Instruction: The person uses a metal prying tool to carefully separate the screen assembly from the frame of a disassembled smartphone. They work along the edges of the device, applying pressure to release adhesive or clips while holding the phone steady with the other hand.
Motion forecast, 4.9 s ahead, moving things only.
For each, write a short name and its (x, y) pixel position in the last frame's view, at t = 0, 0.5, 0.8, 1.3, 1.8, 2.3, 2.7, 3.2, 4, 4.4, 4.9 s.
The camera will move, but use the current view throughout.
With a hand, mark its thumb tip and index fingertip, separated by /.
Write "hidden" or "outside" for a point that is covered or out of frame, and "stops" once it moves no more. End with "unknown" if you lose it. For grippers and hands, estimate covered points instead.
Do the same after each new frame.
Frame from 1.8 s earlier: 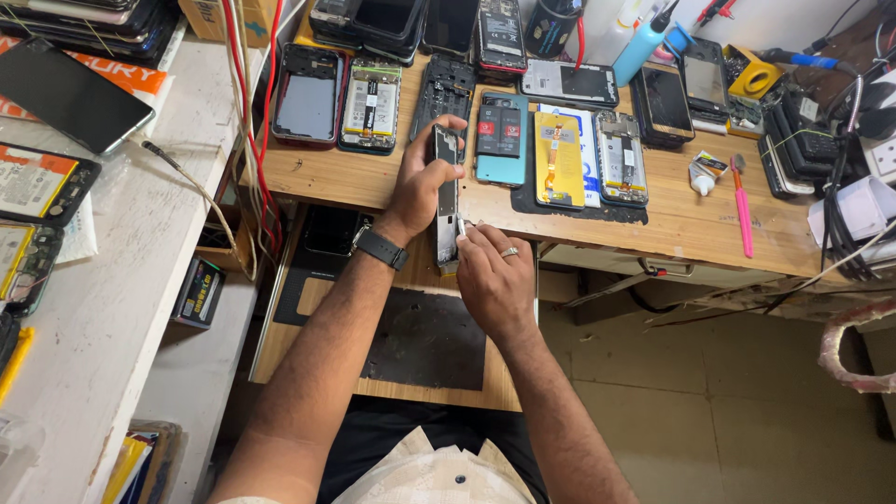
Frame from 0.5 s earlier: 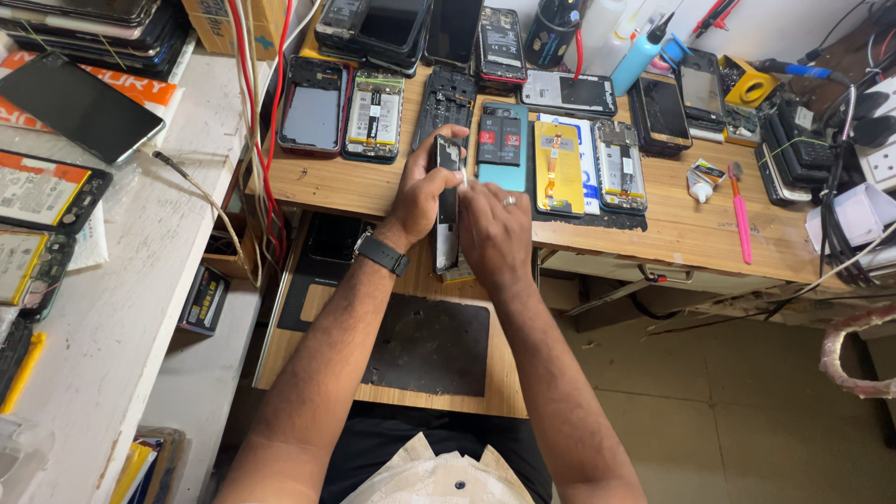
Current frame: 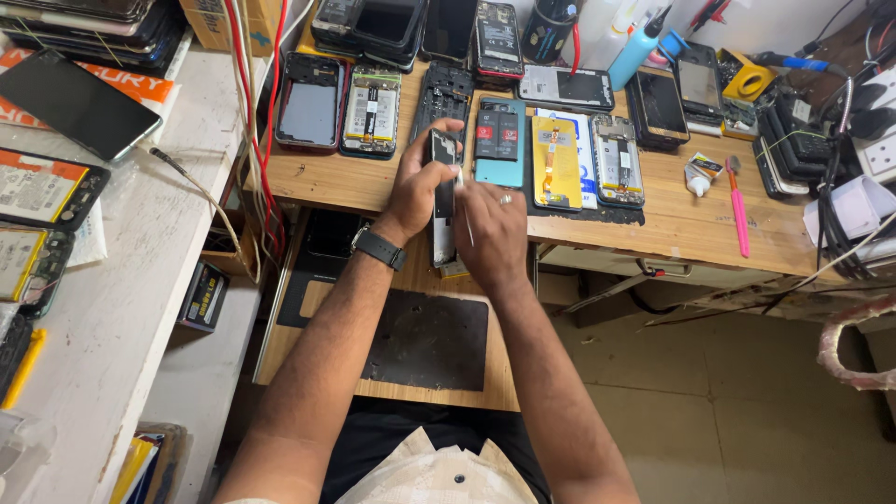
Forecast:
thin metal prying tool: (466, 213) (481, 229) (491, 252) (479, 271) (475, 278) (476, 280) (478, 278) (475, 273) (477, 280) (477, 274) (474, 252)
left hand: (449, 169)/(460, 129) (445, 170)/(453, 118) (441, 163)/(444, 117) (430, 139)/(450, 121) (428, 136)/(443, 113) (430, 134)/(444, 114) (451, 152)/(447, 116) (446, 168)/(447, 117) stops
right hand: (459, 201)/(457, 189) (472, 219)/(473, 205) (479, 236)/(486, 232) (469, 259)/(477, 250) (468, 267)/(473, 256) (469, 268)/(473, 258) (470, 265)/(473, 255) (468, 266)/(471, 257) (467, 263)/(470, 253) (467, 262)/(469, 254) (466, 247)/(469, 241)

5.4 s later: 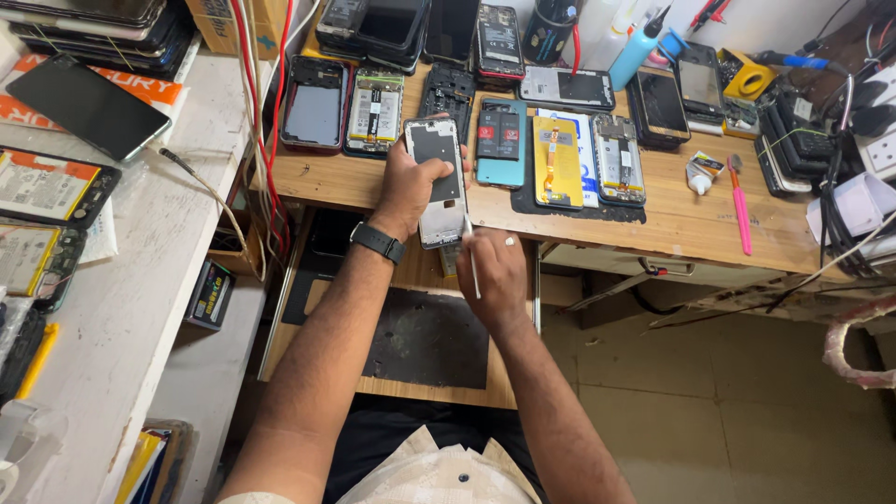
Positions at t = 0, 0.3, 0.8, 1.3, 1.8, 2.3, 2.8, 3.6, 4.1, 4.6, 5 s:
thin metal prying tool: (472, 258) (469, 248) (471, 259) (471, 259) (473, 244) (470, 240) (471, 245) (470, 245) (469, 225) (468, 223) (467, 216)
left hand: (447, 165)/(447, 116) (446, 166)/(448, 117) (446, 166)/(447, 118) (446, 168)/(447, 119) (447, 170)/(446, 122) (447, 169)/(449, 119) (446, 170)/(448, 122) (447, 170)/(447, 121) (446, 170)/(447, 120) (446, 170)/(449, 128) (447, 166)/(450, 139)
right hand: (463, 247)/(467, 242) (462, 240)/(466, 236) (460, 247)/(464, 241) (461, 249)/(465, 241) (464, 237)/(468, 235) (462, 228)/(464, 226) (462, 231)/(464, 227) (462, 232)/(464, 226) (460, 220)/(462, 215) (460, 211)/(462, 206) (457, 206)/(461, 200)

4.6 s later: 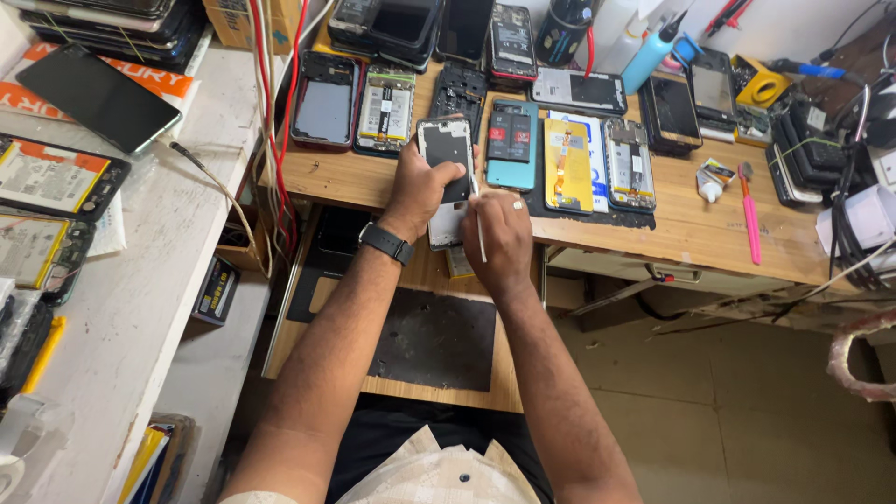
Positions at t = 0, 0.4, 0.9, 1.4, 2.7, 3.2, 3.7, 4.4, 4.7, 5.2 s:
thin metal prying tool: (479, 221) (478, 214) (482, 222) (481, 221) (481, 226) (482, 218) (482, 199) (482, 189) (486, 271) (482, 179)
left hand: (457, 167)/(462, 125) (459, 164)/(462, 136) (459, 166)/(465, 140) (460, 167)/(466, 142) (460, 168)/(467, 144) (463, 169)/(467, 145) (462, 171)/(464, 135) (463, 166)/(465, 144) stops
right hand: (471, 210)/(474, 204) (468, 204)/(473, 198) (470, 207)/(475, 203) (472, 210)/(475, 204) (472, 217)/(475, 207) (474, 207)/(477, 199) (474, 185)/(478, 183) (471, 177)/(474, 173) (477, 259)/(478, 255) (474, 164)/(478, 161)

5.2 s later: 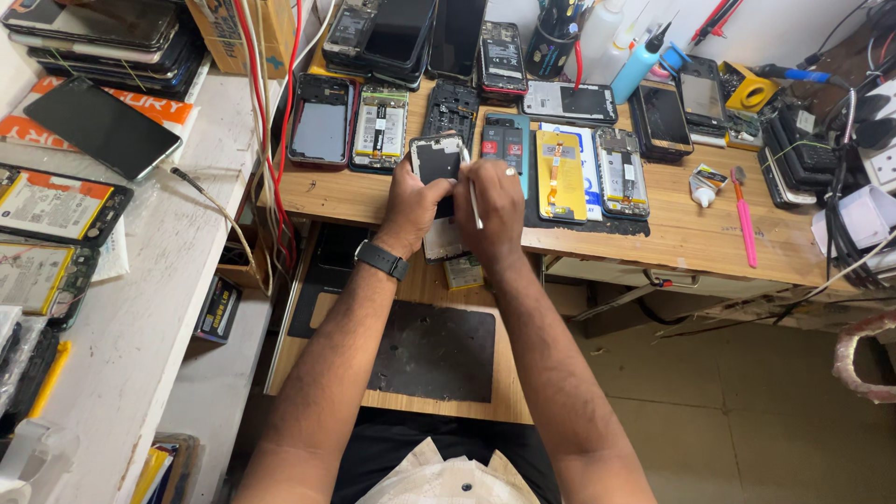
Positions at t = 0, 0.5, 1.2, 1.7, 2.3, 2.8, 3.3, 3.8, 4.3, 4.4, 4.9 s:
thin metal prying tool: (472, 190) (477, 263) (476, 263) (476, 260) (475, 267) (476, 260) (475, 242) (478, 240) (476, 241) (476, 250) (476, 240)
right hand: (463, 177)/(466, 174) (468, 251)/(470, 248) (468, 251)/(469, 246) (467, 251)/(469, 246) (468, 257)/(469, 252) (468, 246)/(470, 242) (466, 229)/(469, 224) (467, 234)/(470, 229) stops

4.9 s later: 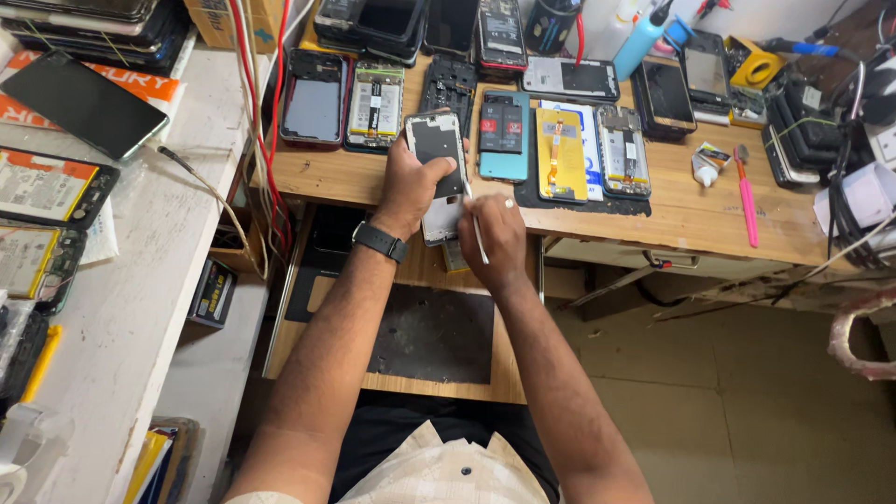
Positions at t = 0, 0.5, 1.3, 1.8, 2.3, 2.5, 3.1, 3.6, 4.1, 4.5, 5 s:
silver and black phone frame: (440, 178) (439, 181) (439, 180) (441, 180) (446, 197) (452, 221) (467, 256) (447, 232) (440, 147) stops
thin metal prying tool: (476, 224) (475, 222) (477, 231) (504, 234) (548, 238) (549, 232) (561, 272) (535, 275) (542, 198) (515, 168) (491, 185)
left hand: (450, 162)/(453, 131) (450, 160)/(445, 125) (452, 160)/(443, 123) (452, 163)/(451, 132) (446, 175)/(455, 141) (460, 199)/(468, 176) (384, 223)/(421, 188) (420, 227)/(427, 174) (388, 93)/(451, 91) (394, 108)/(456, 114) (401, 113)/(460, 115)
right hand: (468, 220)/(469, 212) (468, 214)/(469, 210) (466, 217)/(467, 209) (496, 215)/(500, 217) (535, 217)/(531, 200) (527, 216)/(528, 198) (532, 258)/(546, 242) (513, 259)/(525, 242) (534, 170)/(510, 152) (503, 159)/(507, 145) (484, 172)/(483, 160)

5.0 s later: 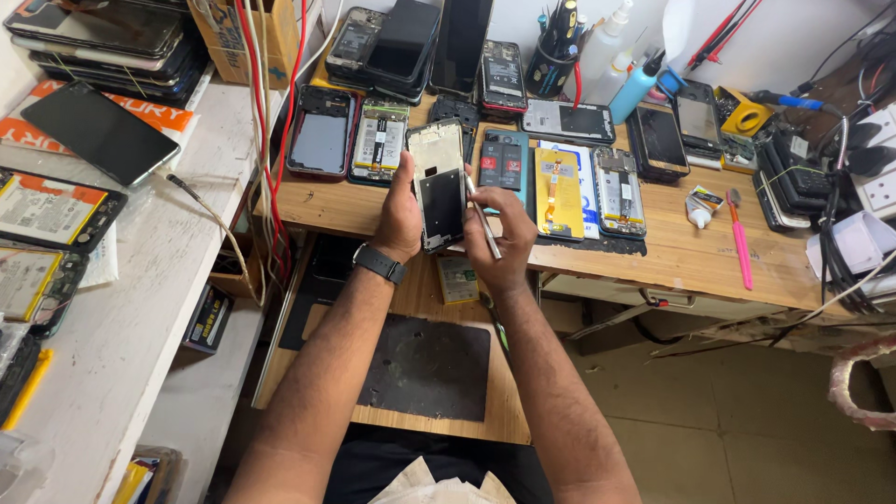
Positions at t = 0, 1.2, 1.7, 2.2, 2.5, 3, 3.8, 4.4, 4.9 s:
thin metal prying tool: (483, 221) (481, 221) (485, 260) (487, 272) (488, 269) (483, 271) (488, 276) (486, 271) (496, 266)
right hand: (476, 209)/(475, 198) (473, 214)/(472, 206) (478, 250)/(478, 246) (481, 256)/(482, 257) (479, 253)/(482, 253) (476, 257)/(477, 253) (479, 258)/(477, 257) (479, 259)/(479, 255) (485, 254)/(486, 251)

